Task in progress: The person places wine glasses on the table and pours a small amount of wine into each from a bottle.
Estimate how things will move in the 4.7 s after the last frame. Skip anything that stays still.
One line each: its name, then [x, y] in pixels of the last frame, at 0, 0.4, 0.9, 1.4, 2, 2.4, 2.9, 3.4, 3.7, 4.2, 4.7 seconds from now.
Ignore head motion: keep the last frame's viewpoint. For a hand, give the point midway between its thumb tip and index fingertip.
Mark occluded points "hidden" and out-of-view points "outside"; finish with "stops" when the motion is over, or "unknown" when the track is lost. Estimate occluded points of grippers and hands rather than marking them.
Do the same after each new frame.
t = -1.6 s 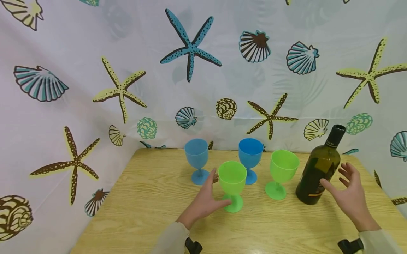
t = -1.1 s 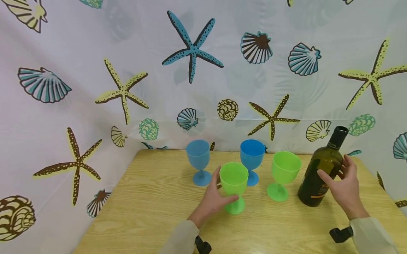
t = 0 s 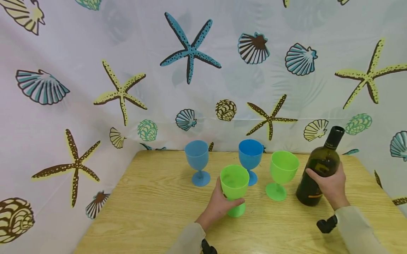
green plastic wine glass: [235, 189] [235, 192] [236, 193] [236, 195] stops
dark green wine bottle: [320, 169] [322, 172] [322, 183] [318, 188] [310, 190] [306, 190] [303, 190] stops
right hand: [296, 158] [296, 161] [295, 173] [290, 178] [281, 181] [275, 180] [274, 181] stops

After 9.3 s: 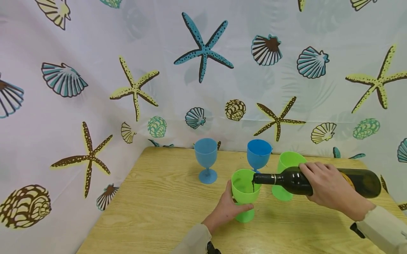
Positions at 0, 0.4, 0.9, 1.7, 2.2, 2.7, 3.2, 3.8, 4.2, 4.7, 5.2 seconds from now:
dark green wine bottle: [314, 181] [314, 181] [314, 180] [314, 181] [314, 181] [313, 180] [314, 180] [313, 179] [313, 180] [312, 184] [314, 192]

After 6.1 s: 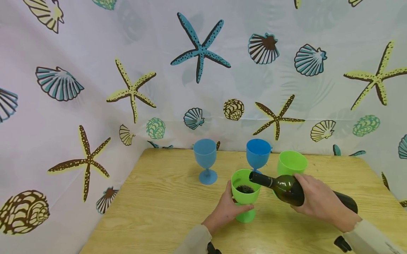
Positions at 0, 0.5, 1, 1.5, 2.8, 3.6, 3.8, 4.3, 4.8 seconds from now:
green plastic wine glass: [245, 194] [246, 194] [245, 194] [242, 194] [205, 189] [172, 174] stops
dark green wine bottle: [303, 194] [319, 193] [331, 183] [332, 181] stops
left hand: [232, 183] [232, 183] [231, 183] [228, 183] [195, 179] [167, 166] [166, 165] [165, 168] [166, 180]
right hand: [272, 185] [291, 184] [304, 171] [306, 169] stops

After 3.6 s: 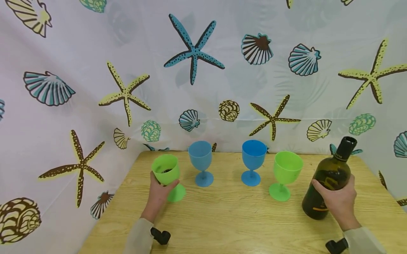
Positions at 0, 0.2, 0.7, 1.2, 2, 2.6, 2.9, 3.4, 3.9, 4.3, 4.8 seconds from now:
light blue plastic wine glass: [202, 163] [202, 163] [202, 163] [202, 163] [202, 163] [202, 162] [204, 165] [216, 175] [224, 183] [226, 184] [229, 187]
left hand: [163, 168] [162, 168] [160, 171] [162, 183] [189, 169] [191, 153] [193, 155] [202, 164] [211, 171] [213, 173] [216, 176]

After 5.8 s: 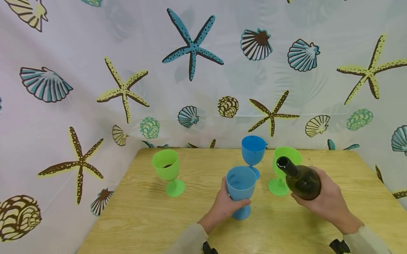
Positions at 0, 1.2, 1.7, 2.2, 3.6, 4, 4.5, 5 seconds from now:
dark green wine bottle: [307, 185] [303, 184] [305, 180] [305, 177] [305, 174] stops

